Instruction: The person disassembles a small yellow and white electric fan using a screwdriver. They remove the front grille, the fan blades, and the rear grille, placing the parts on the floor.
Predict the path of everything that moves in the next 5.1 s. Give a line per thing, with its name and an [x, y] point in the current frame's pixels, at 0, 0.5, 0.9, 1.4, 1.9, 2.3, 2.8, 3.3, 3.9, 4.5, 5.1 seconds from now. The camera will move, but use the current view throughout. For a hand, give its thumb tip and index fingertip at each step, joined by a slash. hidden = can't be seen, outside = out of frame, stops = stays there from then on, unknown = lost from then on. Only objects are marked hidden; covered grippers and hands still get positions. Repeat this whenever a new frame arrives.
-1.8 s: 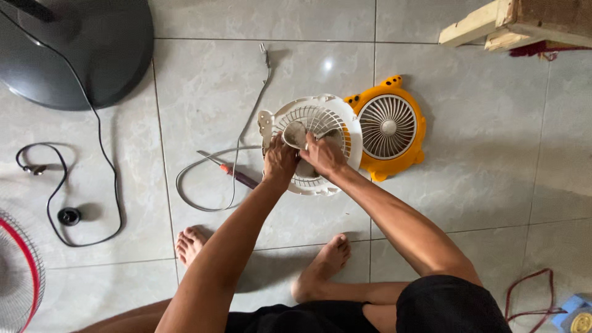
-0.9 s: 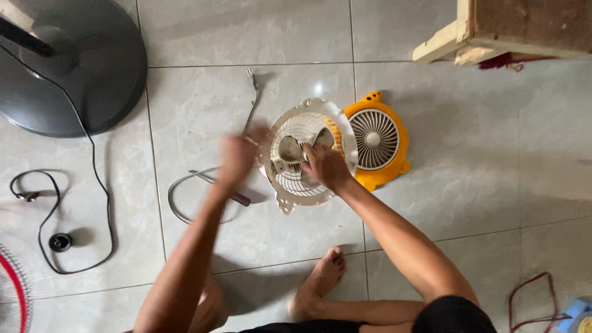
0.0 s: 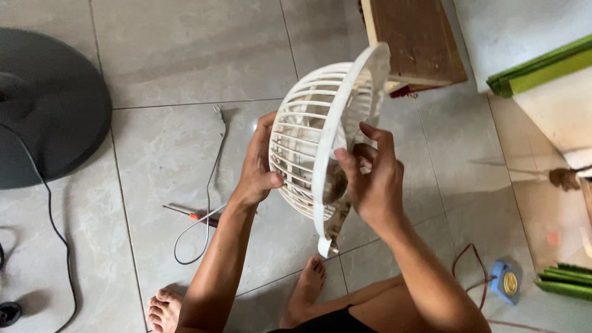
white fan rear grille housing: [324, 146] [339, 147] [372, 157] [387, 167] [391, 173] [386, 173] [381, 172] [320, 170] [315, 147] [306, 149] [308, 151]
white three-blade fan propeller: [340, 159] [352, 154] [376, 150] [382, 176] [378, 168] [375, 170] [378, 162] [323, 175] [331, 157] [324, 157] [322, 158]
left hand: [284, 178]/[288, 114] [304, 220]/[285, 135] [318, 248]/[296, 155] [327, 265]/[314, 181] [327, 271]/[310, 180] [326, 270]/[308, 179] [319, 269]/[299, 179] [278, 249]/[268, 152] [243, 189]/[256, 135] [252, 164]/[278, 121] [236, 171]/[270, 142]
right hand: [342, 151]/[362, 127] [345, 163]/[354, 139] [364, 176]/[370, 148] [367, 172]/[373, 142] [371, 175]/[377, 143] [369, 177]/[377, 143] [365, 180]/[374, 143] [347, 194]/[355, 154] [343, 171]/[362, 142] [343, 173]/[347, 159] [335, 184]/[342, 147]

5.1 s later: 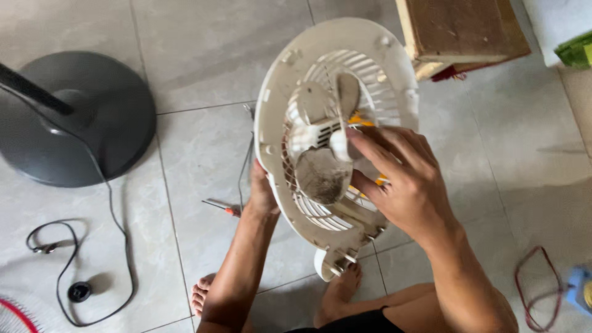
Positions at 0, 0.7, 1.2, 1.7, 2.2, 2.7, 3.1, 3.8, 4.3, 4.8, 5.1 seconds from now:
white fan rear grille housing: [331, 141] [323, 142] [335, 143] [351, 146] [339, 147] [347, 149] [347, 150] [316, 147] [317, 156] [320, 166] [333, 168]
white three-blade fan propeller: [338, 145] [337, 147] [348, 148] [351, 151] [347, 145] [347, 141] [349, 144] [348, 145] [348, 156] [348, 167] [347, 170]
left hand: [257, 163]/[293, 134] [256, 146]/[284, 124] [254, 143]/[291, 122] [267, 149]/[309, 133] [257, 150]/[298, 129] [267, 148]/[305, 126] [266, 152]/[299, 123] [251, 140]/[284, 116] [248, 163]/[278, 132] [248, 182]/[274, 143] [261, 186]/[290, 138]
right hand: [354, 173]/[357, 132] [363, 165]/[373, 131] [381, 150]/[384, 119] [386, 153]/[398, 110] [376, 163]/[387, 123] [356, 164]/[359, 127] [368, 157]/[368, 119] [357, 165]/[363, 143] [346, 176]/[356, 140] [344, 192]/[355, 148] [340, 195]/[355, 153]

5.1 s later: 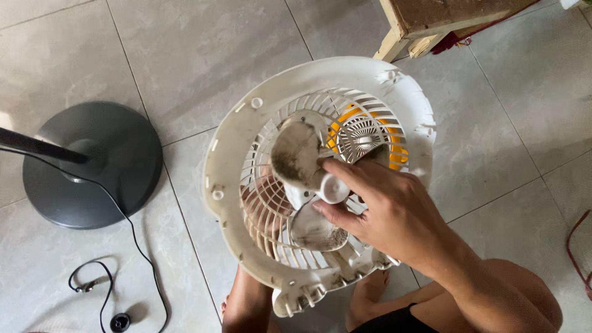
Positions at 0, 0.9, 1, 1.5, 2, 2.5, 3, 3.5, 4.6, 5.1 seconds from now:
white fan rear grille housing: [317, 179] [337, 190] [334, 187] [334, 180] [410, 132] [427, 121] [410, 121] [293, 122] [289, 168] [293, 162]
white three-blade fan propeller: [324, 183] [355, 195] [355, 195] [354, 191] [428, 156] [436, 123] [427, 119] [305, 126] [286, 170] [289, 164]
left hand: [241, 214]/[272, 156] [266, 252]/[286, 152] [266, 252]/[285, 154] [274, 245]/[280, 149] [309, 190]/[276, 128] [346, 206]/[318, 154] [350, 208]/[324, 165] [260, 154]/[243, 133] [302, 185]/[285, 166] [303, 181]/[288, 158]
right hand: [322, 210]/[327, 165] [344, 208]/[358, 177] [347, 212]/[359, 174] [347, 199]/[357, 168] [398, 134]/[385, 124] [424, 106]/[405, 100] [430, 103]/[412, 99] [313, 117]/[307, 122] [281, 164]/[293, 172] [285, 164]/[299, 163]

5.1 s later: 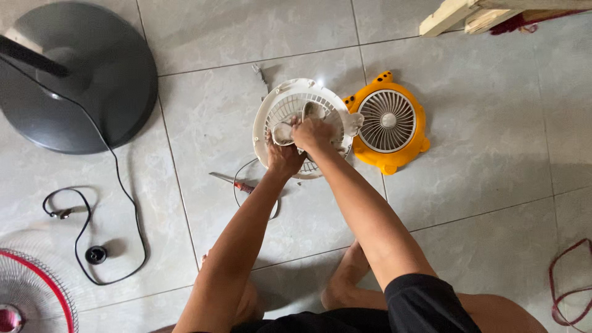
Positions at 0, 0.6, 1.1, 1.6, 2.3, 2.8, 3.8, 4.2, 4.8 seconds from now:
white fan rear grille housing: [303, 128] [307, 137] [310, 140] [293, 123] [298, 133] [298, 133] [294, 124] [239, 123] [212, 117]
white three-blade fan propeller: [298, 128] [302, 137] [307, 156] [346, 116] [242, 90] [215, 102] [305, 94] [334, 82] [318, 86]
left hand: [309, 150]/[298, 121] [312, 158]/[308, 132] [316, 162]/[307, 132] [307, 147]/[294, 118] [186, 53]/[198, 53] [162, 58]/[175, 41] [262, 127]/[252, 117] [201, 125]/[189, 108] [172, 111]/[156, 91]
right hand: [293, 127]/[309, 129] [298, 141]/[314, 144] [291, 138]/[312, 139] [327, 108]/[337, 123] [268, 73]/[226, 95] [244, 108]/[222, 116] [325, 111]/[323, 109] [343, 106]/[340, 105] [321, 103]/[319, 102]

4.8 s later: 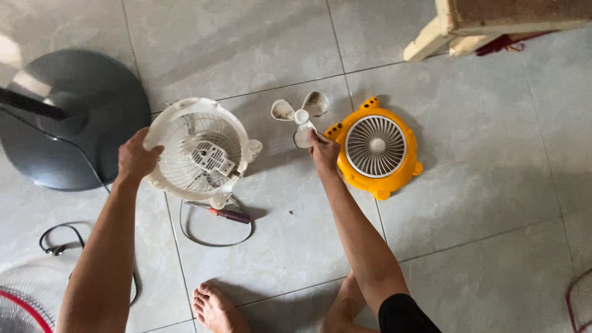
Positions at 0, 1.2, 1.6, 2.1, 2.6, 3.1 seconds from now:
white fan rear grille housing: [201, 151] [214, 145] [229, 142] [230, 148] [233, 158] [222, 156]
white three-blade fan propeller: [302, 117] [277, 142] stops
left hand: [163, 146]/[149, 128] [188, 173]/[186, 164] [197, 170]/[192, 155] [199, 173]/[196, 158] [207, 179]/[198, 166] [228, 159]/[227, 157]
right hand: [309, 132]/[307, 130] [240, 150]/[243, 136] [232, 140]/[240, 144] [237, 148]/[245, 149] [249, 156]/[245, 157] [243, 159]/[240, 160]

